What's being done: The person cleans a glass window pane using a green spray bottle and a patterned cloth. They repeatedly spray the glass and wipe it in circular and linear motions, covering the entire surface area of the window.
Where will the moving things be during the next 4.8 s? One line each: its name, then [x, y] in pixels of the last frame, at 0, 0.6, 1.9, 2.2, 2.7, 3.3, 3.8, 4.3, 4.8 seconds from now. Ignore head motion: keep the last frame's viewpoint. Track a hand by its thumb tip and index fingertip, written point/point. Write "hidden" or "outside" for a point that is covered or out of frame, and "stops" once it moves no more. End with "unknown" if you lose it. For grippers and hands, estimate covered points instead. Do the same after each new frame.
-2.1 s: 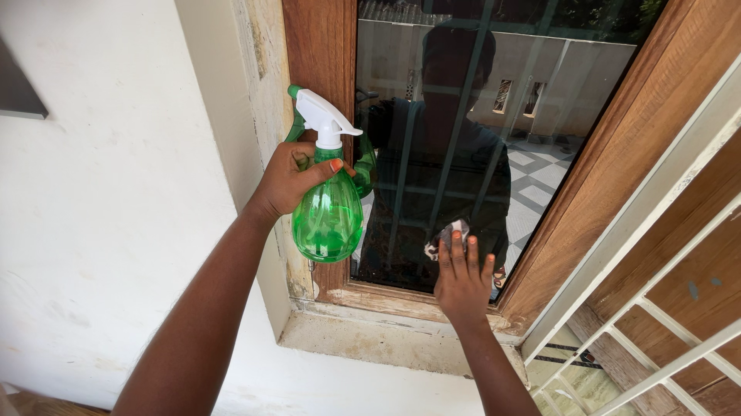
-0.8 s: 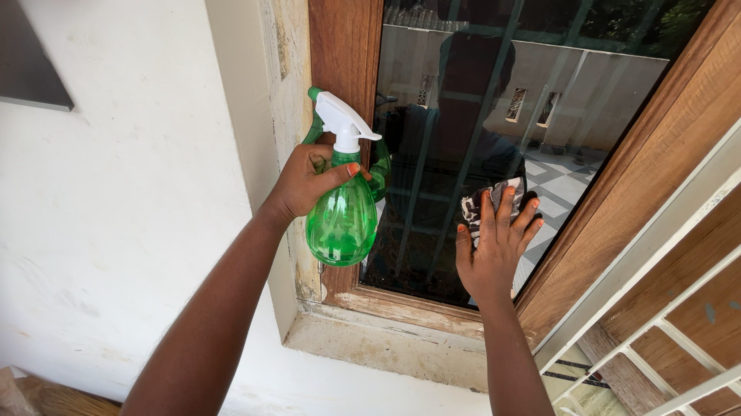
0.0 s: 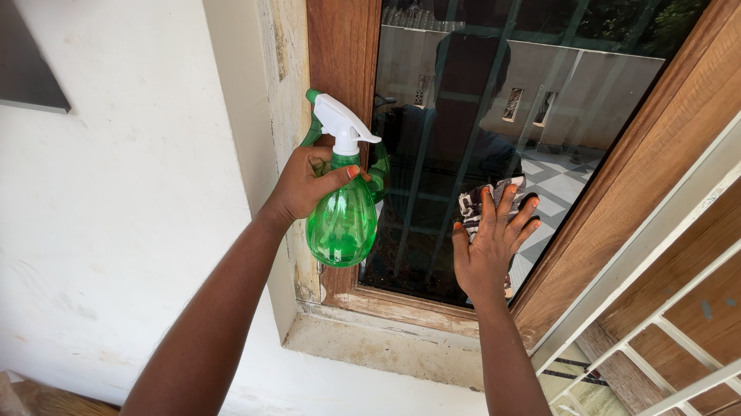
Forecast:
patterned cloth: [490, 202] [489, 203] [491, 203] [490, 202] [490, 202] [489, 203] [489, 203] [466, 264] [560, 158]
right hand: [459, 226]/[486, 191] [459, 226]/[486, 191] [460, 228]/[488, 192] [458, 227]/[489, 191] [459, 226]/[487, 191] [460, 227]/[488, 191] [462, 226]/[490, 191] [448, 285]/[459, 256] [533, 188]/[558, 150]

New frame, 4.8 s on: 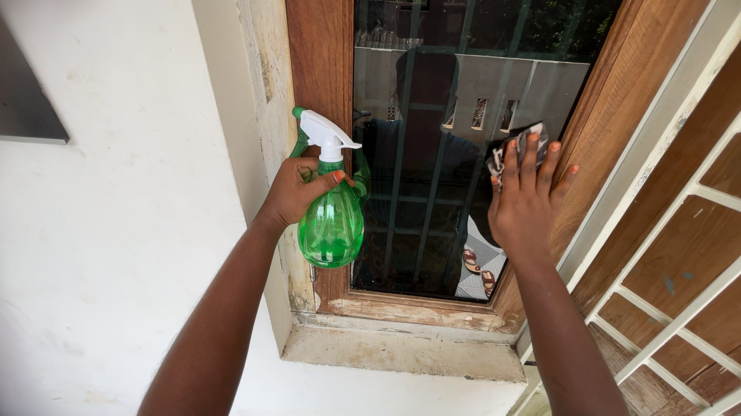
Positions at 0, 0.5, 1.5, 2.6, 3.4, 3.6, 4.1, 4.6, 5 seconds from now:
patterned cloth: [516, 150] [494, 194] [466, 233] [382, 278] [497, 227] [506, 174] [390, 109] [365, 192] [366, 218]
right hand: [497, 178]/[513, 144] [452, 220]/[491, 187] [459, 253]/[461, 225] [391, 303]/[376, 284] [484, 251]/[494, 225] [487, 195]/[502, 169] [387, 141]/[388, 113] [365, 228]/[362, 209] [374, 246]/[362, 230]

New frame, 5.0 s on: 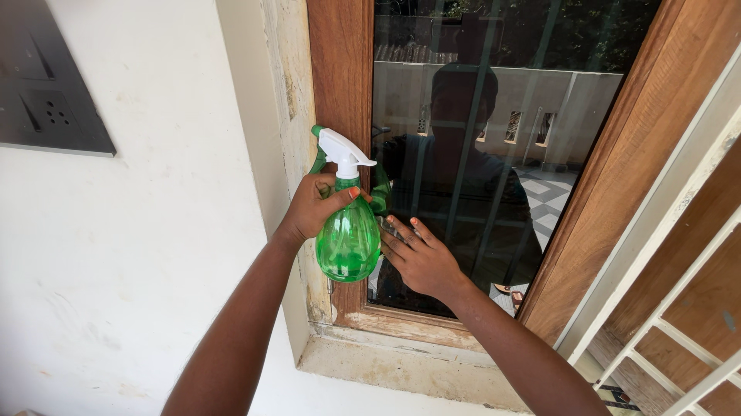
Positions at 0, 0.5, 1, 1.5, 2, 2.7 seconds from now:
patterned cloth: [387, 231] [402, 155] [502, 131] [543, 193] [521, 268] [510, 242]
right hand: [393, 260]/[382, 243] [409, 179]/[391, 162] [493, 159]/[496, 139] [518, 213]/[539, 191] [496, 285]/[519, 264] [469, 260]/[507, 236]

